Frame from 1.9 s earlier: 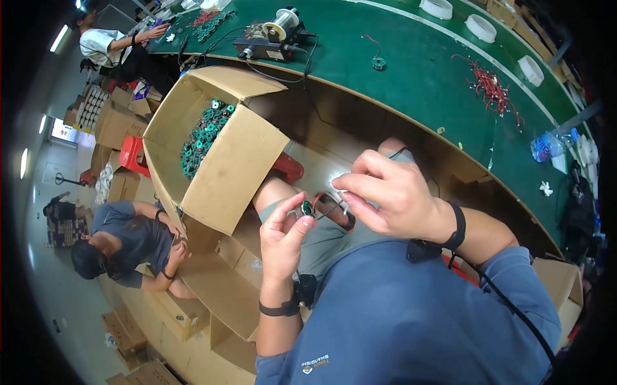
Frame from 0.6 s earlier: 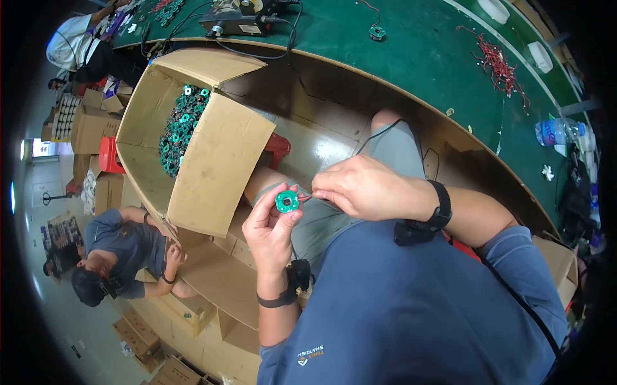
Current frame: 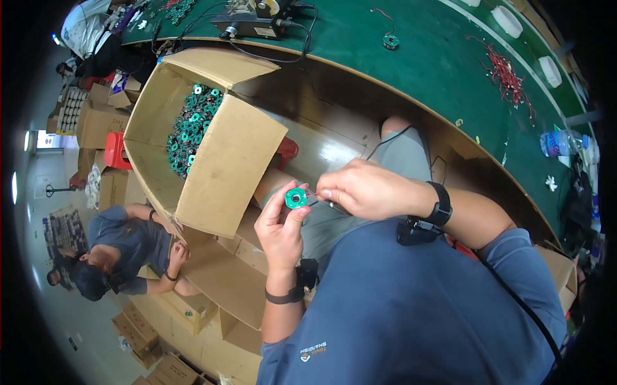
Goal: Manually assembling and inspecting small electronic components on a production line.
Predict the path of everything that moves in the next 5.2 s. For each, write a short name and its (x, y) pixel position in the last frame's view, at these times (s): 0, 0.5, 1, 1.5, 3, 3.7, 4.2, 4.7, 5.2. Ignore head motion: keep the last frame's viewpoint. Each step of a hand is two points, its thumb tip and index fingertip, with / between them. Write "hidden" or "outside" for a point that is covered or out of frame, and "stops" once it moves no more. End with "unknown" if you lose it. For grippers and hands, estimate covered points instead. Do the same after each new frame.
round green circuit board: (296, 198) (301, 199) (292, 199) (290, 198) (281, 207) (277, 214) (277, 211) (278, 216) (273, 215)
short red and black wire: (313, 195) (315, 196) (308, 191) (305, 192) (294, 203) (290, 209) (291, 206) (290, 213) (287, 209)
left hand: (307, 205)/(292, 181) (308, 204)/(294, 184) (302, 204)/(288, 183) (300, 203)/(286, 182) (293, 213)/(276, 192) (289, 217)/(271, 195) (289, 216)/(273, 195) (292, 221)/(273, 200) (285, 223)/(268, 200)
right hand: (326, 198)/(332, 200) (329, 205)/(329, 205) (325, 195)/(329, 196) (323, 198)/(321, 196) (313, 209)/(312, 208) (303, 210)/(306, 209) (304, 208)/(305, 206) (300, 221)/(303, 220) (300, 214)/(301, 212)

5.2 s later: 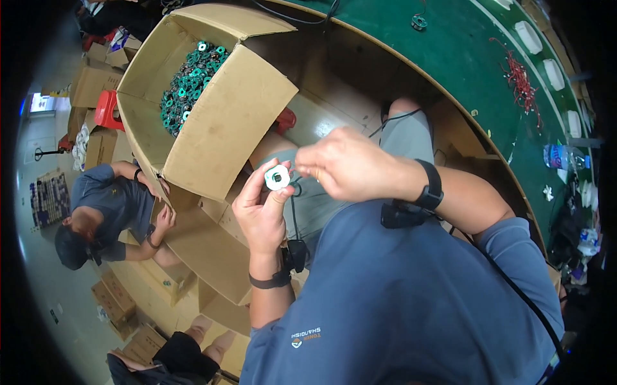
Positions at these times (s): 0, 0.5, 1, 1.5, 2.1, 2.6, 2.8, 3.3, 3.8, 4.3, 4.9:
round green circuit board: (277, 177) (278, 182) (277, 184) (279, 170) (275, 180) (275, 173) (278, 169) (270, 177) (244, 192) (167, 123) hidden
short red and black wire: (294, 172) (294, 180) (293, 170) (293, 161) (288, 181) (286, 169) (288, 165) (271, 167) (265, 178) (336, 155) (359, 146)
left hand: (290, 187)/(272, 161) (294, 190)/(274, 163) (288, 188)/(275, 168) (291, 183)/(279, 160) (284, 183)/(272, 162) (283, 180)/(272, 161) (284, 177)/(274, 156) (277, 185)/(266, 165) (254, 195)/(238, 177) (178, 123)/(156, 118) (230, 255)/(239, 253)
right hand: (310, 178)/(311, 177) (304, 189)/(307, 189) (300, 186)/(298, 188) (301, 178)/(304, 179) (292, 187)/(292, 187) (290, 169)/(296, 172) (291, 164)/(292, 169) (270, 162)/(278, 164) (272, 175)/(277, 179) (338, 150)/(338, 155) (362, 133)/(359, 140)

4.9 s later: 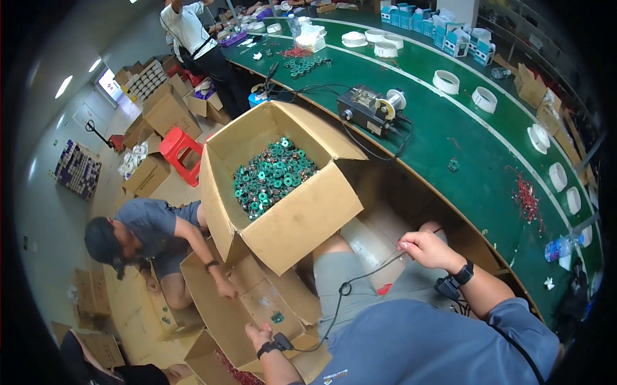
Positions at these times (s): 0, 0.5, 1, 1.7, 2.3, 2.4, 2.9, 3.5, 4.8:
short red and black wire: (400, 253) (453, 218) hidden hidden hidden hidden hidden hidden hidden
round green circuit board: (453, 165) (453, 165) (453, 165) (445, 167) (409, 252) (408, 252) (391, 269) (397, 266) (397, 265)
short red and black wire: (455, 143) (455, 143) (455, 143) (441, 150) (406, 235) (406, 235) (400, 257) (405, 261) (407, 259)
left hand: (248, 323)/(256, 326) (276, 246)/(273, 234) (288, 207)/(275, 195) (298, 237)/(287, 220) (406, 255)/(396, 240) (406, 255)/(397, 240) (389, 262)/(389, 256) (407, 274)/(398, 258) (406, 270)/(399, 260)
right hand: (404, 244)/(401, 249) (460, 224)/(456, 227) (533, 203)/(541, 188) (442, 175)/(445, 166) (409, 265)/(407, 251) (409, 264)/(407, 250) (418, 265)/(408, 251) (409, 255)/(412, 259) (410, 253)/(413, 257)

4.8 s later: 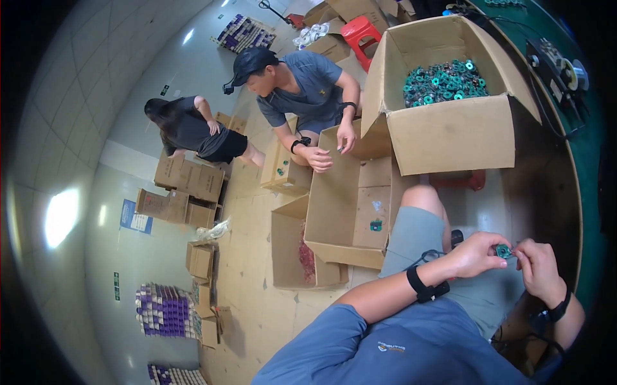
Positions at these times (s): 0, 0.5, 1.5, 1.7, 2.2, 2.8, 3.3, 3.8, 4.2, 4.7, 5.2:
left hand: (503, 266)/(507, 250) (504, 261)/(506, 251) (504, 263)/(509, 249) (502, 261)/(507, 248) (500, 262)/(504, 250) (500, 260)/(504, 248) (502, 263)/(506, 251) (502, 261)/(507, 254) (502, 252)/(507, 243) stops
right hand: (520, 252)/(519, 258) (520, 254)/(519, 257) (518, 257)/(519, 259) (516, 255)/(517, 259) (516, 257)/(517, 260) (515, 259)/(515, 261) (514, 261)/(515, 262) (518, 259)/(517, 260) (519, 250)/(517, 253) (521, 254)/(518, 254) (526, 247)/(523, 246)

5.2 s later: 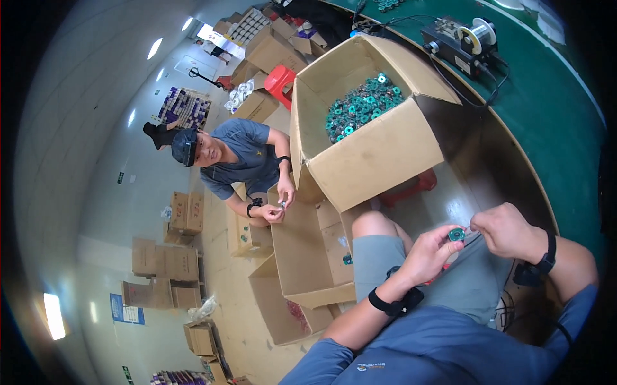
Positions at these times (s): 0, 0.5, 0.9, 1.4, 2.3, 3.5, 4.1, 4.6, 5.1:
short red and black wire: (469, 230) (463, 231) (458, 231) (460, 226) (468, 233) (474, 237) (474, 239) (469, 241) (466, 242)
left hand: (458, 245)/(461, 235) (450, 243)/(455, 233) (451, 243)/(452, 229) (452, 241)/(453, 226) (459, 242)/(459, 228) (462, 249)/(462, 238) stops
right hand: (481, 229)/(477, 230) (474, 242)/(473, 237) (471, 243)/(471, 242) (474, 228)/(475, 229) (479, 232)/(477, 236) (477, 232)/(478, 236) (477, 231)/(479, 235) (477, 237)/(478, 242) (474, 242)/(473, 244)

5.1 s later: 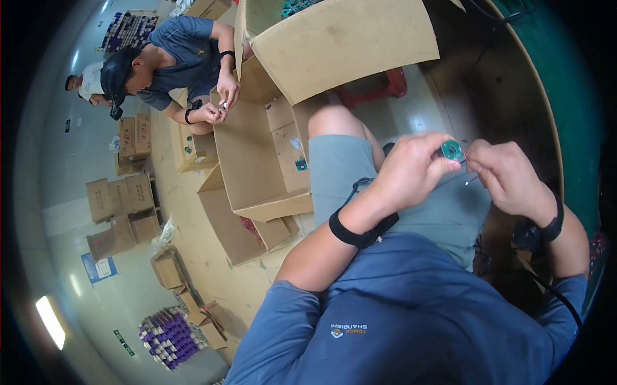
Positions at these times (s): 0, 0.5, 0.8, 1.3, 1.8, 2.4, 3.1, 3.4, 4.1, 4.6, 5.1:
round green circuit board: (452, 150) (453, 161) (444, 154) (442, 158) (437, 150) (311, 18) hidden hidden hidden hidden hidden
short red and black wire: (467, 165) (470, 159) (460, 157) (461, 154) (463, 151) (459, 147) (472, 103) hidden hidden hidden hidden
left hand: (458, 169)/(454, 155) (456, 180)/(452, 164) (449, 167)/(451, 149) (447, 167)/(449, 146) (442, 163)/(444, 142) (321, 21)/(313, 11) (297, 17)/outside (329, 69)/(328, 50) (322, 8)/(313, 9) (324, 8)/(314, 16) (331, 17)/(318, 15)
right hand: (477, 167)/(476, 169) (479, 157)/(479, 159) (471, 167)/(470, 167) (474, 158)/(472, 160) (474, 153)/(474, 156) (472, 154)/(470, 157) (475, 121)/(476, 123) (585, 175)/(585, 169) unknown

